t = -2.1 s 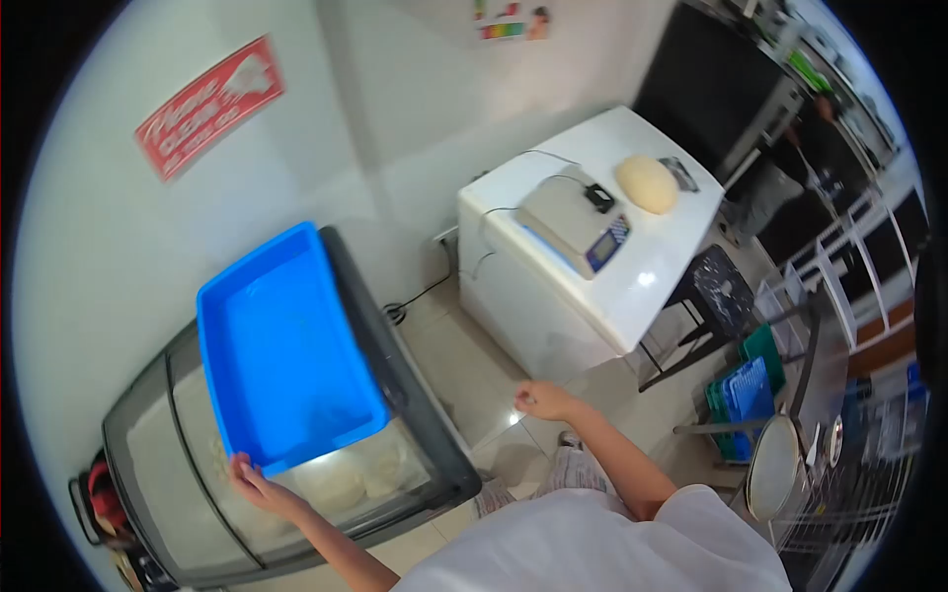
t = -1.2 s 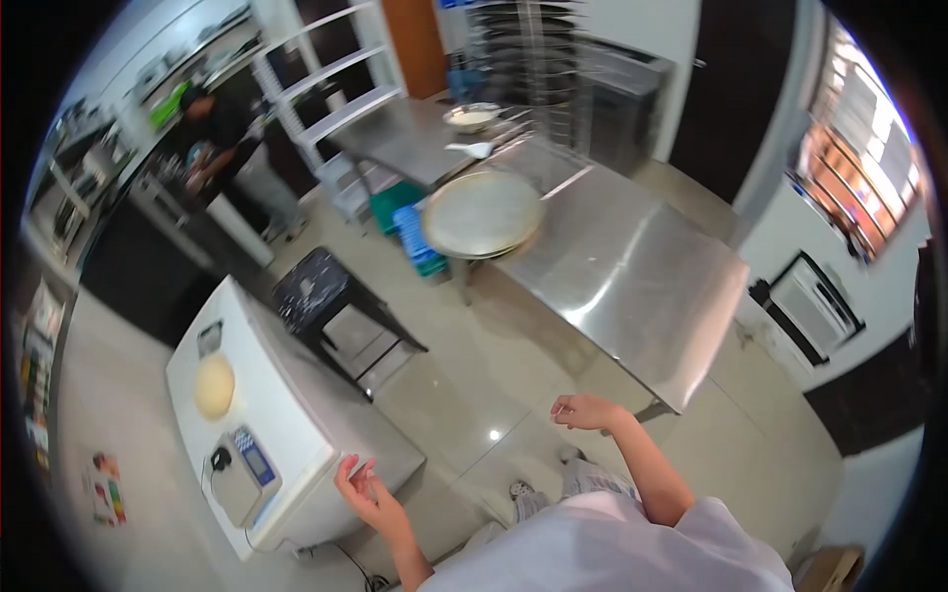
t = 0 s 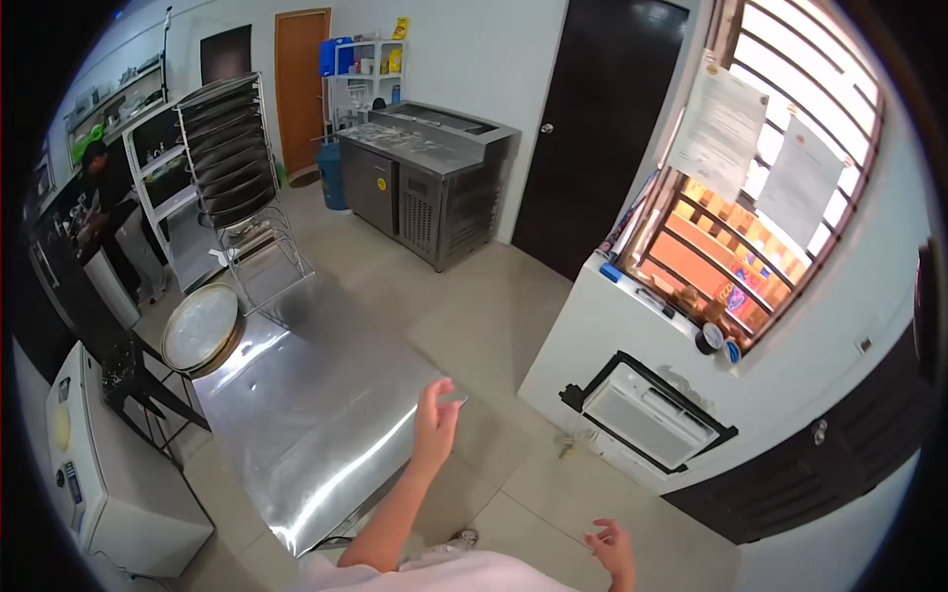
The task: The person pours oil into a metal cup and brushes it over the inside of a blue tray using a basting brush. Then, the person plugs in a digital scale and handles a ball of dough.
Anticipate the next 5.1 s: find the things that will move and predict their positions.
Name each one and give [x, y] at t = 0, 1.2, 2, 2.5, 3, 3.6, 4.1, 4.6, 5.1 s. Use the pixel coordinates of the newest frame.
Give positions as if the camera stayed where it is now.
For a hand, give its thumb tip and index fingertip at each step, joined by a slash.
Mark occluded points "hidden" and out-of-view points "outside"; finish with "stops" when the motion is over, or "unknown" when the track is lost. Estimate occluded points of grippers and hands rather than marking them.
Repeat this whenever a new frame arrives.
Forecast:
metal cup: hidden hidden hidden hidden [358, 62] [370, 67] [370, 67] [343, 69] [319, 80]
basting brush with red head and white handle: hidden hidden hidden hidden hidden [376, 63] [375, 64] [350, 72] [327, 85]
clear squeeze bottle of yellow oil: hidden hidden hidden [375, 65] [375, 65] [380, 64] [378, 63] [358, 68] [340, 82]
left hand: [460, 406]/[455, 384] [461, 156]/[452, 154] [314, 136]/[312, 144] [339, 98]/[335, 95] [352, 79]/[348, 75] [371, 71]/[370, 67] [371, 69]/[373, 66] [347, 77]/[345, 73] [325, 88]/[320, 87]
right hand: [588, 539]/[595, 527] [452, 150]/[437, 166] [352, 121]/[346, 127] [379, 111]/[382, 113] [352, 82]/[355, 78] [378, 67]/[387, 64] [375, 67]/[380, 65] [351, 74]/[357, 72] [334, 87]/[340, 85]

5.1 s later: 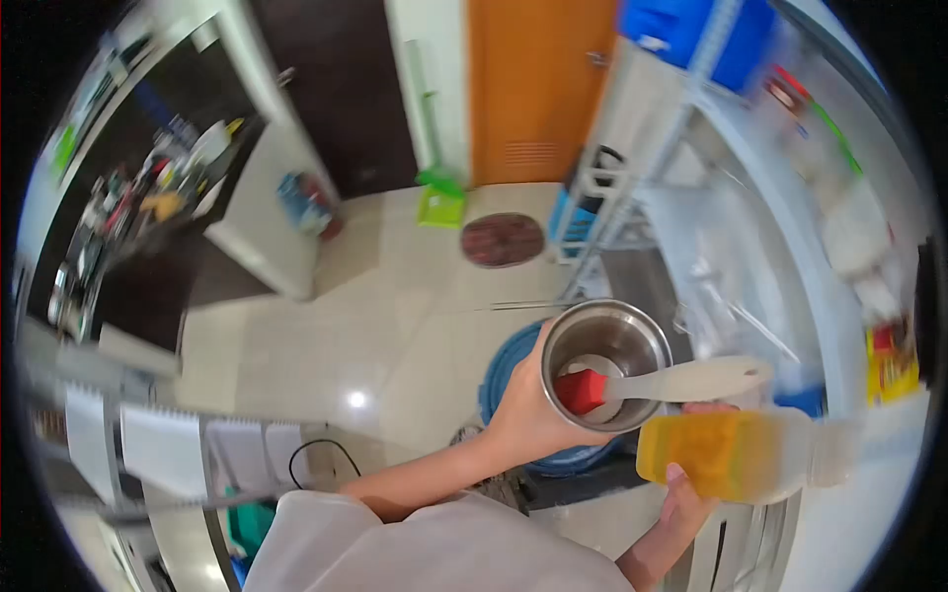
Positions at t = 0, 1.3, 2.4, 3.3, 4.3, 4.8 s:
metal cup: [604, 367] [97, 303] [69, 378] [104, 251] [113, 240] [113, 240]
basting brush with red head and white handle: [659, 385] [108, 304] [71, 389] [112, 244] [122, 231] [122, 231]
clear squeeze bottle of yellow oil: [741, 454] [120, 226] [70, 341] [99, 254] [105, 227] [106, 231]
left hand: [615, 429]/[596, 326] [114, 293]/[107, 311] [75, 370]/[74, 384] [106, 256]/[107, 248] [102, 223]/[103, 221] [103, 224]/[106, 224]
right hand: [673, 465]/[726, 413] [127, 245]/[126, 238] [74, 347]/[73, 349] [98, 265]/[103, 256] [115, 234]/[114, 223] [115, 241]/[116, 229]

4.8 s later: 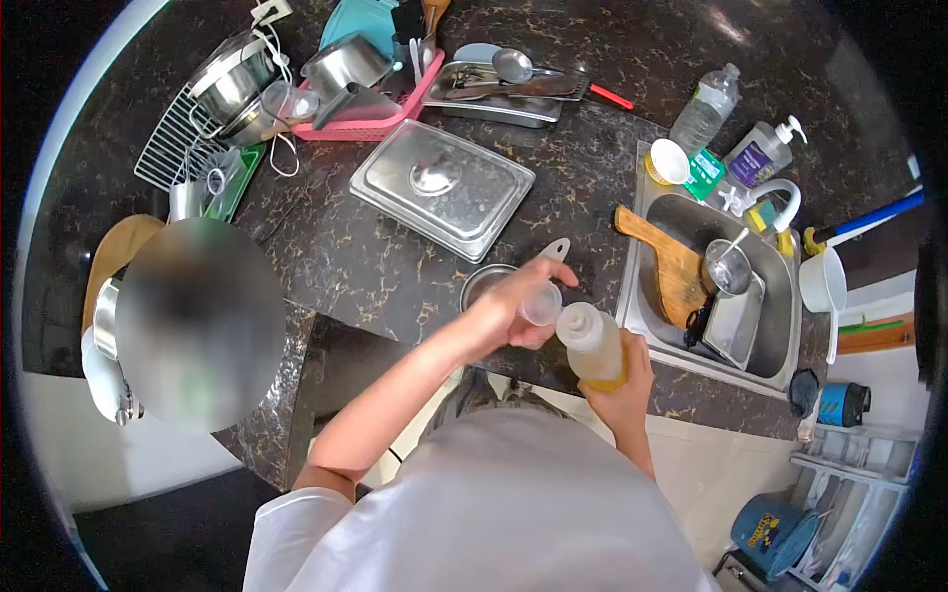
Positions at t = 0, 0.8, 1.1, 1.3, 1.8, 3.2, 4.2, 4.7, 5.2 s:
clear squeeze bottle of yellow oil: [594, 348] [580, 348] [573, 339] [572, 330] [567, 323] [574, 327] [566, 338] [577, 342] [595, 351]
left hand: [548, 278]/[571, 285] [568, 349]/[592, 335] [559, 339]/[591, 324] [560, 334]/[594, 319] unknown
right hand: [587, 370]/[618, 336] [588, 375]/[584, 344] [573, 358]/[581, 335] [565, 349]/[575, 332] [567, 346]/[578, 329] [578, 352]/[586, 333] [557, 362]/[573, 325] [579, 372]/[587, 332] [584, 386]/[608, 349]

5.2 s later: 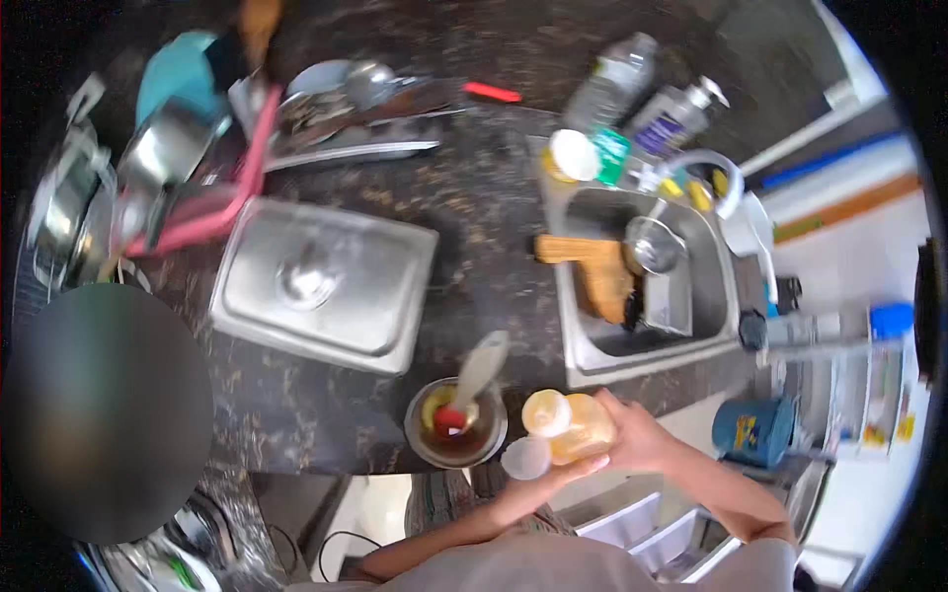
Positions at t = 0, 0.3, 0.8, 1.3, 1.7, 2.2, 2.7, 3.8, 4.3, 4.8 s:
clear squeeze bottle of yellow oil: [573, 423] [694, 466] [799, 493] [835, 459] [845, 455] [880, 432] [875, 430] hidden hidden hidden
left hand: [600, 471]/[583, 423] [701, 504]/[716, 426] [819, 495]/[812, 490] [846, 460]/[842, 460] [863, 427]/[860, 428] [859, 391]/[858, 392] [855, 397]/[853, 398] [815, 459]/[815, 461] outside [495, 431]/[421, 463]
right hand: [577, 465]/[586, 416] [655, 471]/[676, 441] [777, 494]/[785, 482] [826, 450]/[829, 458] [844, 445]/[845, 453] [880, 427]/[880, 435] [874, 426]/[872, 437] [790, 436]/[774, 440] [661, 519]/[650, 513] [507, 380]/[467, 354]

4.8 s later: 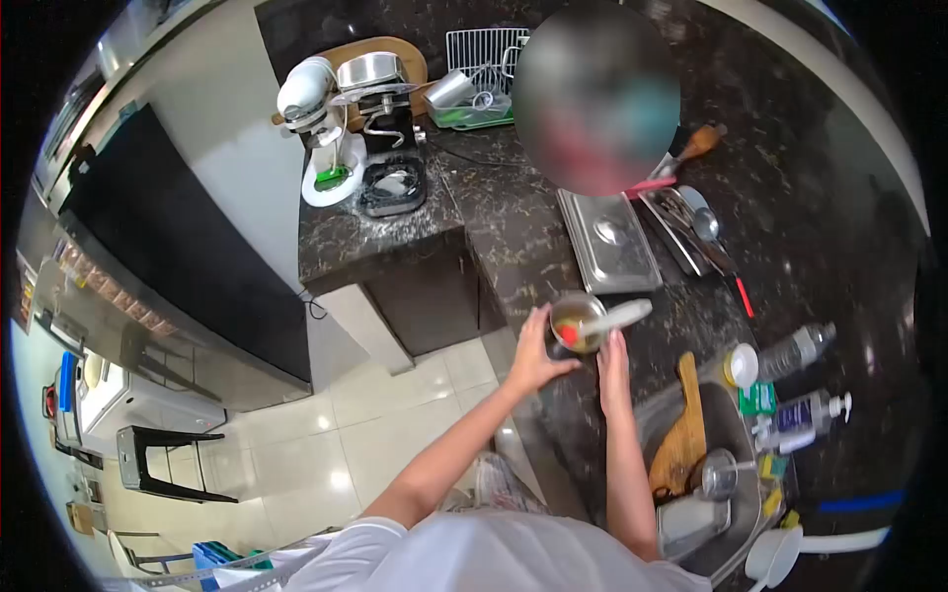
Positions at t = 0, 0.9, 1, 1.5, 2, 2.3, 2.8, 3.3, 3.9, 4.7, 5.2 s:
metal cup: [576, 324] [275, 336] [223, 365] [137, 469] [118, 521] [117, 546] [91, 532] hidden [71, 490] [62, 444] [57, 428]
basting brush with red head and white handle: [604, 321] [217, 332] [168, 363] [93, 454] [104, 504] [106, 532] hidden hidden [67, 481] [59, 433] [47, 417]
left hand: [573, 360]/[547, 307] [300, 347]/[252, 329] [247, 368]/[202, 358] [147, 458]/[130, 477] [118, 501]/[117, 528] [116, 530]/[114, 550] unknown
right hand: [619, 337]/[615, 324] [243, 334]/[246, 330] [196, 358]/[198, 355] [110, 441]/[115, 441] [85, 462]/[83, 465] [85, 485]/[81, 490] [71, 483]/[68, 481] unknown

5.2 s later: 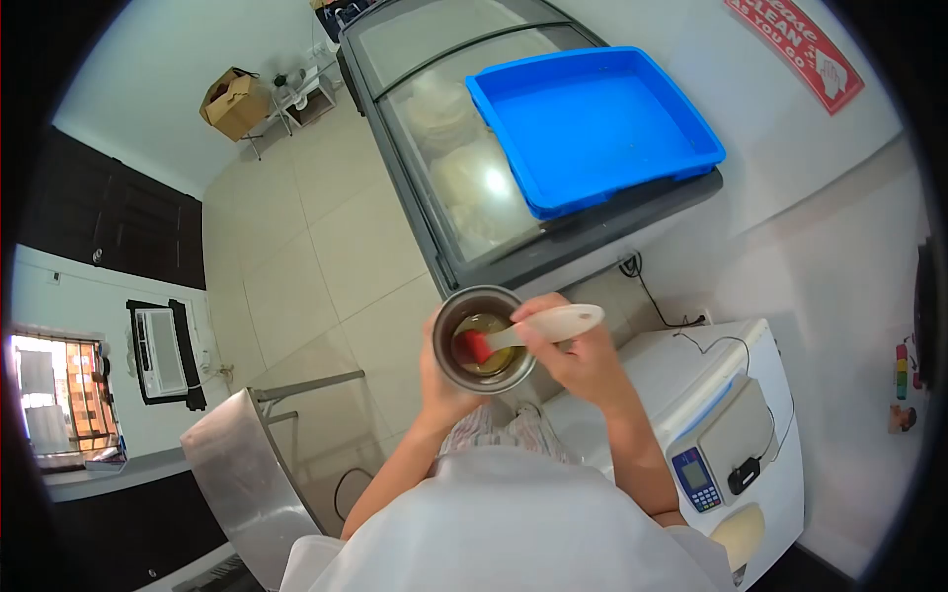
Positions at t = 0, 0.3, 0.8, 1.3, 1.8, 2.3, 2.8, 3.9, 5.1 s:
metal cup: [484, 339] [494, 221] [565, 92] [505, 90] [522, 82] [507, 97] [508, 106] [451, 120] [465, 146]
basting brush with red head and white handle: [527, 332] [548, 197] [605, 30] [585, 112] [646, 70] [688, 109] [645, 101] [523, 71] [553, 119]
left hand: [510, 369]/[461, 307] [510, 256]/[468, 179] [585, 115]/[534, 71] [542, 100]/[484, 85] [551, 95]/[503, 72] [540, 107]/[488, 88] [536, 117]/[486, 97] [487, 119]/[441, 117] [492, 141]/[450, 143]
right hand: [522, 333]/[519, 314] [539, 192]/[538, 196] [598, 28]/[600, 32] [581, 108]/[581, 113] [648, 73]/[645, 69] [688, 109]/[685, 111] [648, 105]/[643, 102] [527, 77]/[522, 71] [564, 132]/[557, 121]

